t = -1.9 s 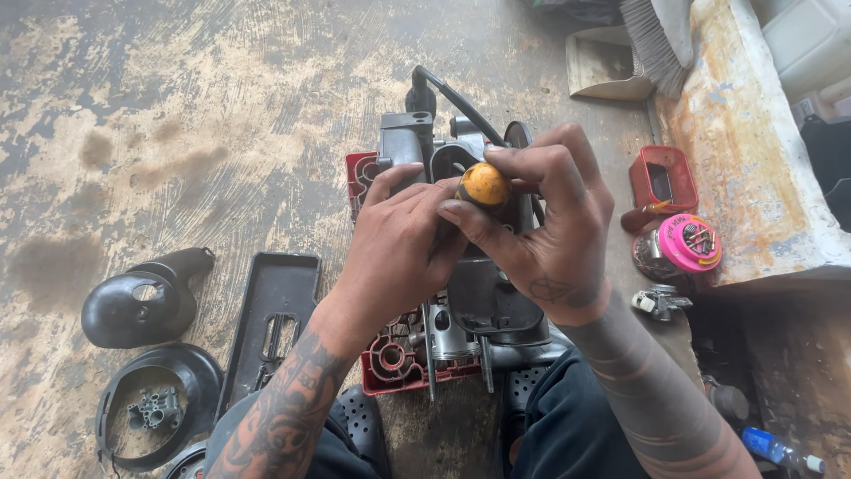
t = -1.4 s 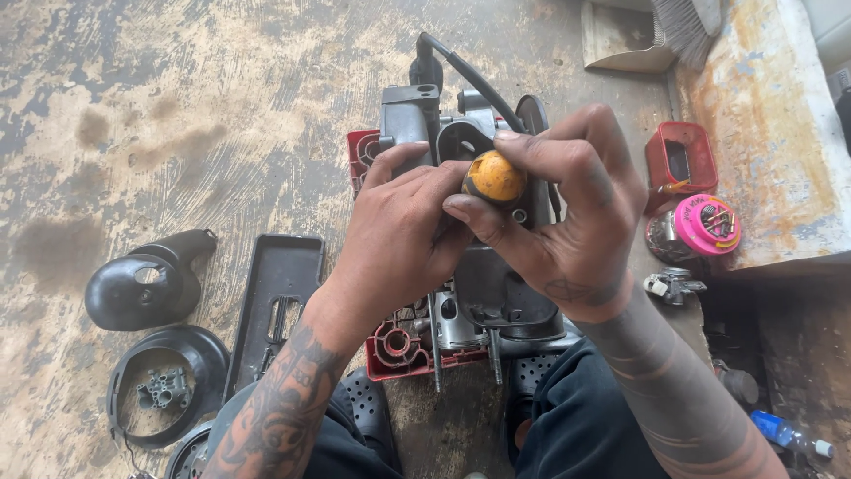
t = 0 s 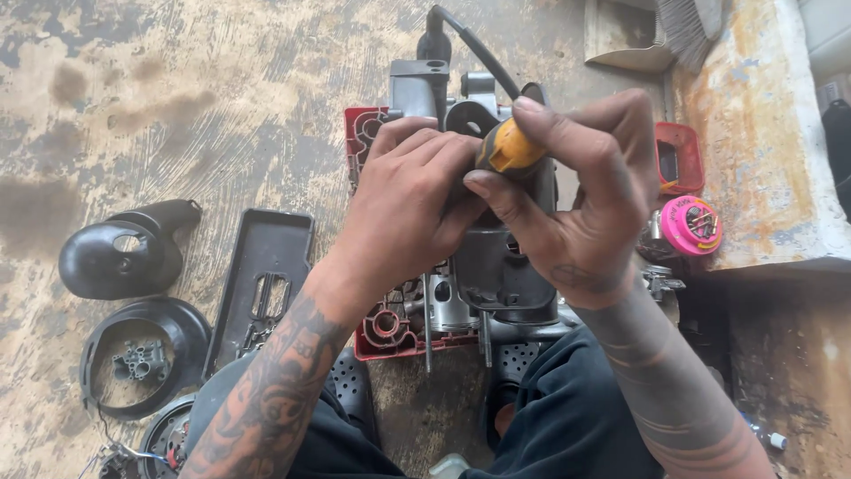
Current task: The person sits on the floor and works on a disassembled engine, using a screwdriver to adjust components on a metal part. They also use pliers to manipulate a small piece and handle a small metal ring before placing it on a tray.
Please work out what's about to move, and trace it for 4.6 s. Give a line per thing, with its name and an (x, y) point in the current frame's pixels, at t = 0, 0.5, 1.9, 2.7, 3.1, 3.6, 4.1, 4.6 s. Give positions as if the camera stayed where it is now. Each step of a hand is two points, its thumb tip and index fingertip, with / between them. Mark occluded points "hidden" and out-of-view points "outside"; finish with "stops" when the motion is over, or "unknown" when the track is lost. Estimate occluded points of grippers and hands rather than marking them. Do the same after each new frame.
orange and black screwdriver: (508, 150) (514, 151) (512, 149) (506, 141) (500, 151) (512, 171) (518, 173) (532, 186)
left hand: (488, 183)/(474, 172) (493, 187)/(489, 153) (479, 185)/(495, 138) (482, 180)/(483, 154) (482, 185)/(473, 173) (473, 198)/(493, 155) (483, 195)/(503, 158) (494, 203)/(515, 173)
right hand: (475, 175)/(529, 107) (481, 167)/(540, 110) (471, 175)/(540, 110) (475, 167)/(524, 96) (484, 172)/(513, 106) (484, 193)/(538, 135) (485, 200)/(548, 138) (504, 206)/(572, 155)

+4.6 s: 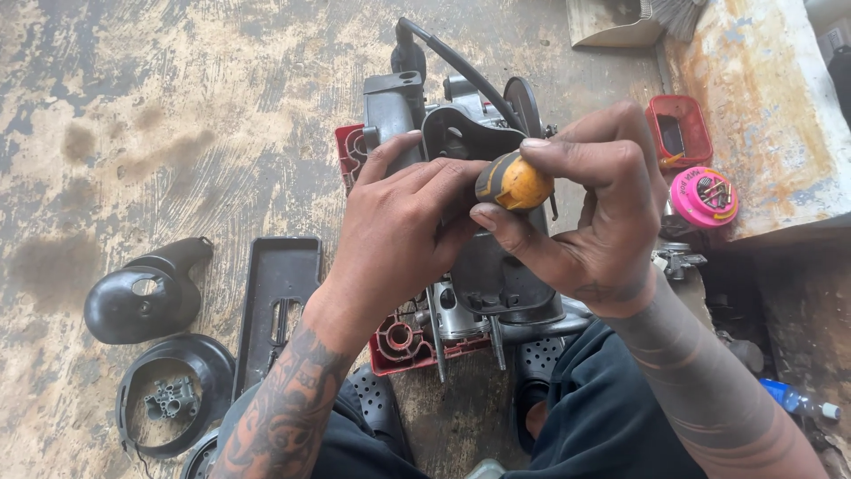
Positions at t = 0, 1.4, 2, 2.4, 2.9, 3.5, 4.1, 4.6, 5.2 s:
orange and black screwdriver: (509, 184) (486, 153) (484, 148) (497, 149) (494, 150) (477, 173) (484, 153) (486, 145) (484, 153)
left hand: (477, 205)/(493, 173) (457, 191)/(472, 162) (457, 192)/(462, 165) (473, 185)/(474, 154) (468, 188)/(471, 155) (479, 191)/(461, 164) (468, 182)/(456, 171) (477, 185)/(461, 171) (485, 193)/(466, 165)
right hand: (482, 208)/(540, 149) (451, 181)/(494, 111) (459, 174)/(497, 101) (463, 174)/(509, 104) (460, 171)/(507, 107) (476, 195)/(474, 128) (473, 171)/(485, 109) (486, 176)/(495, 102) (498, 172)/(480, 107)

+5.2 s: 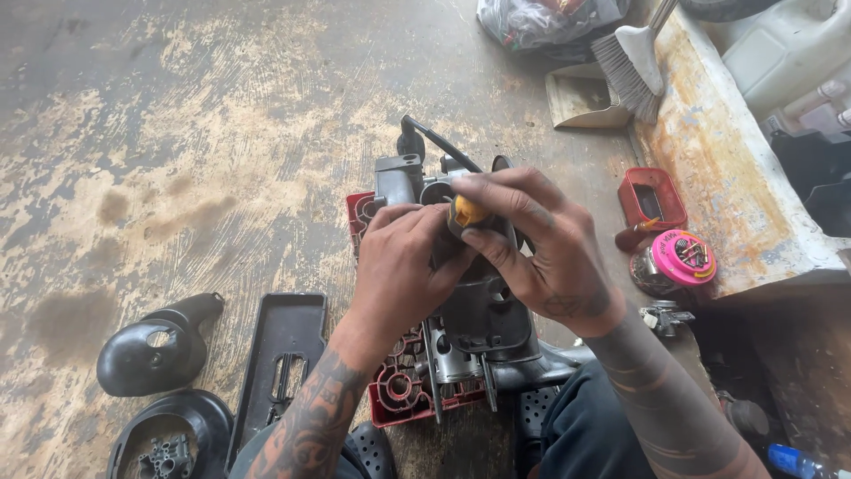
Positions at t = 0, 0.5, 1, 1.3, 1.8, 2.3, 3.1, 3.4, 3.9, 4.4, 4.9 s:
orange and black screwdriver: (467, 216) (467, 209) (456, 213) (459, 219) (440, 232) (460, 218) (466, 212) (472, 214) (467, 221) (466, 231) (459, 227)
left hand: (471, 247)/(455, 225) (465, 242)/(448, 210) (468, 246)/(452, 214) (455, 248)/(446, 228) (459, 262)/(448, 238) (454, 243)/(442, 239) (460, 242)/(462, 188) (459, 247)/(460, 184) (463, 248)/(463, 219) (450, 258)/(454, 227) (466, 247)/(446, 236)
right hand: (474, 228)/(460, 184) (445, 221)/(466, 182) (457, 227)/(444, 186) (445, 249)/(449, 190) (446, 248)/(429, 216) (446, 233)/(452, 195) (455, 235)/(467, 184) (451, 239)/(474, 184) (452, 241)/(464, 192) (460, 266)/(454, 204) (474, 246)/(457, 205)

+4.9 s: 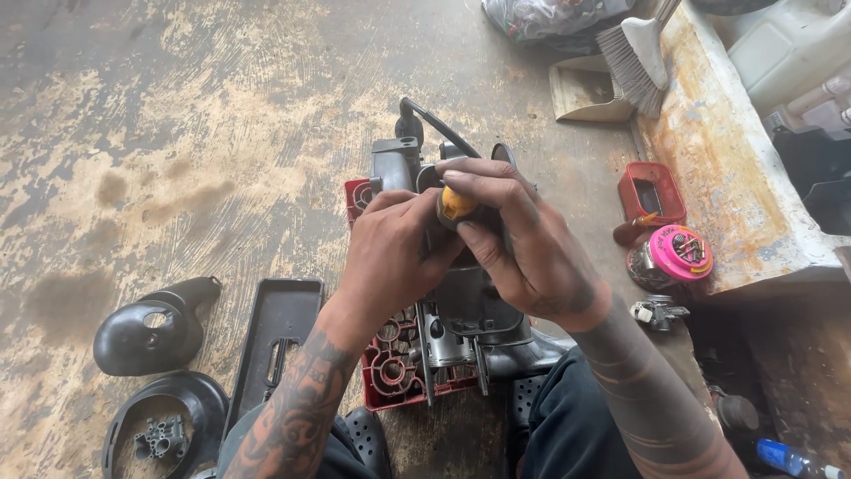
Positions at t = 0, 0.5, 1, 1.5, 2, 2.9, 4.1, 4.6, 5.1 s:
orange and black screwdriver: (455, 208) (466, 211) (463, 209) (454, 202) (471, 197) (457, 206) (485, 188) (489, 198) (477, 184)
left hand: (461, 230)/(442, 218) (452, 266)/(445, 182) (443, 258)/(440, 187) (442, 261)/(441, 197) (435, 245)/(441, 205) (441, 238)/(429, 220) (444, 235)/(434, 219) (443, 238)/(431, 223) (440, 249)/(435, 221)
right hand: (469, 225)/(452, 182) (452, 234)/(466, 184) (454, 228)/(466, 182) (456, 223)/(449, 171) (492, 186)/(471, 149) (476, 203)/(440, 166) (492, 182)/(475, 138) (459, 201)/(473, 165) (467, 196)/(476, 130)

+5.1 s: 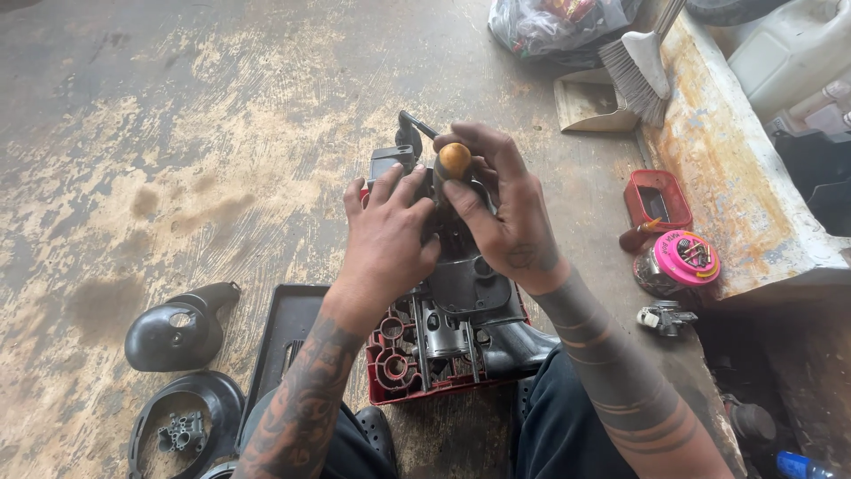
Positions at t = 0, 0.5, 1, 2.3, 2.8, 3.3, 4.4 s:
orange and black screwdriver: (452, 176) (518, 146) (523, 189) (509, 206) stops
left hand: (433, 243)/(429, 218) (434, 244)/(443, 229) (454, 229)/(441, 212) (432, 230)/(443, 220) (434, 229)/(445, 221) (442, 229)/(443, 220) (431, 241)/(434, 223)
right hand: (443, 186)/(449, 129) (479, 168)/(494, 122) (491, 207)/(509, 182) (478, 216)/(480, 212) stops

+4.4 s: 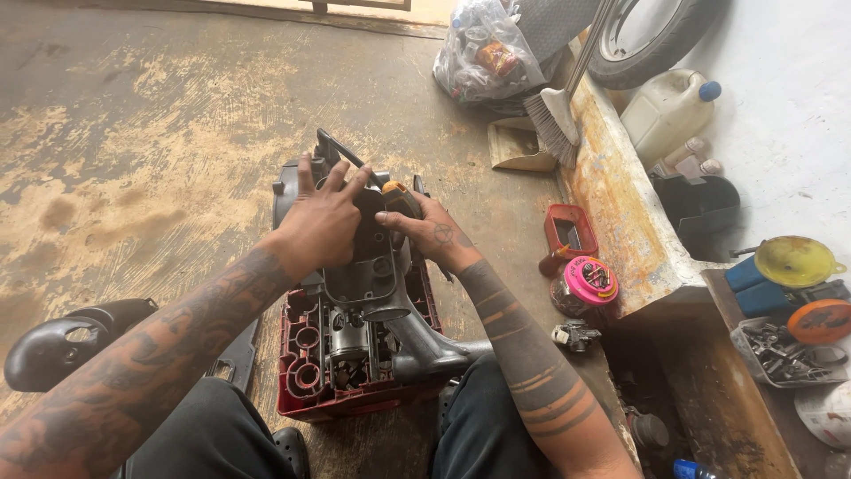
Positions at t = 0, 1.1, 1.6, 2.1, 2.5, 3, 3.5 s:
orange and black screwdriver: (403, 206) (404, 206) (404, 205) (397, 203) (460, 141) (340, 152) (337, 170)
left hand: (340, 241)/(345, 226) (348, 222)/(352, 224) (350, 242)/(359, 217) (344, 264)/(341, 202) (339, 232)/(344, 191) (312, 211)/(337, 176) (336, 218)/(337, 216)
right hand: (373, 215)/(380, 214) (374, 209)/(386, 212) (374, 209)/(387, 214) (364, 216)/(390, 210) (463, 162)/(478, 108) (336, 167)/(350, 141) (342, 180)/(336, 148)

